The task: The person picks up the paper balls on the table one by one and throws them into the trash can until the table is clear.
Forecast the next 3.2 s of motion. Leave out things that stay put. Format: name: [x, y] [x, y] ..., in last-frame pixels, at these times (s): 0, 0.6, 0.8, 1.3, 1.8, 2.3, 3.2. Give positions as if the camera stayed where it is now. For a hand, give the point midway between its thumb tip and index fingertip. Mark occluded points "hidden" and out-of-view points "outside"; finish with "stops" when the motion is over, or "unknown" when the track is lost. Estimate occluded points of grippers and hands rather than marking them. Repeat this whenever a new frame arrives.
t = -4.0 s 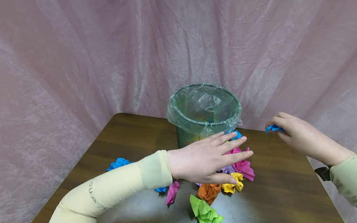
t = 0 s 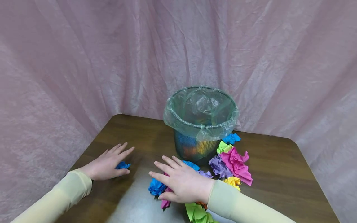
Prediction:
blue crumpled paper ball: [123, 165] [122, 167] [122, 168] [124, 169] [124, 169] [125, 170] [128, 153]
left hand: [132, 158] [125, 166] [124, 168] [124, 170] [124, 169] [125, 169] [127, 153]
right hand: [153, 185] [148, 188] [148, 189] [148, 190] [148, 188] [147, 188] [146, 184]

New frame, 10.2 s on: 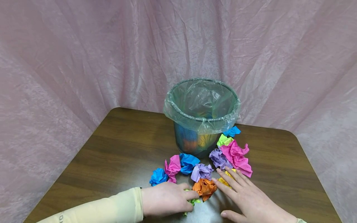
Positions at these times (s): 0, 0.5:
green crumpled paper ball: [193, 201] [198, 173]
left hand: [187, 210] [191, 180]

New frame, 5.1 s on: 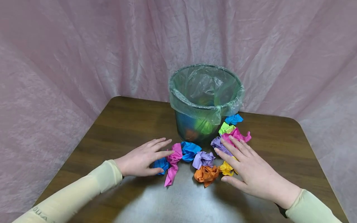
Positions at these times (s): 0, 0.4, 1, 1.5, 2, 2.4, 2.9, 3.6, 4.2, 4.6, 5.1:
orange crumpled paper ball: [206, 175] [206, 175] [200, 176] [199, 176] [201, 180] [211, 182] [240, 166] [261, 143] [271, 109] [259, 88] [219, 82]
left hand: [167, 161] [166, 168] [178, 185] [183, 184] [183, 182] [186, 183] [200, 188] [221, 184] [230, 177] [234, 169] [232, 168]
right hand: [216, 163] [205, 179] [198, 187] [197, 182] [194, 182] [206, 184] [232, 167] [255, 145] [266, 112] [250, 92] [213, 85]

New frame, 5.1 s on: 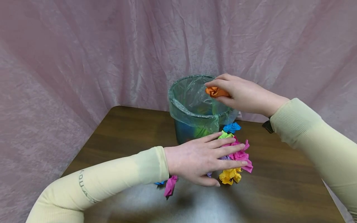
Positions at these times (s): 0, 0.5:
orange crumpled paper ball: [216, 92] [208, 114]

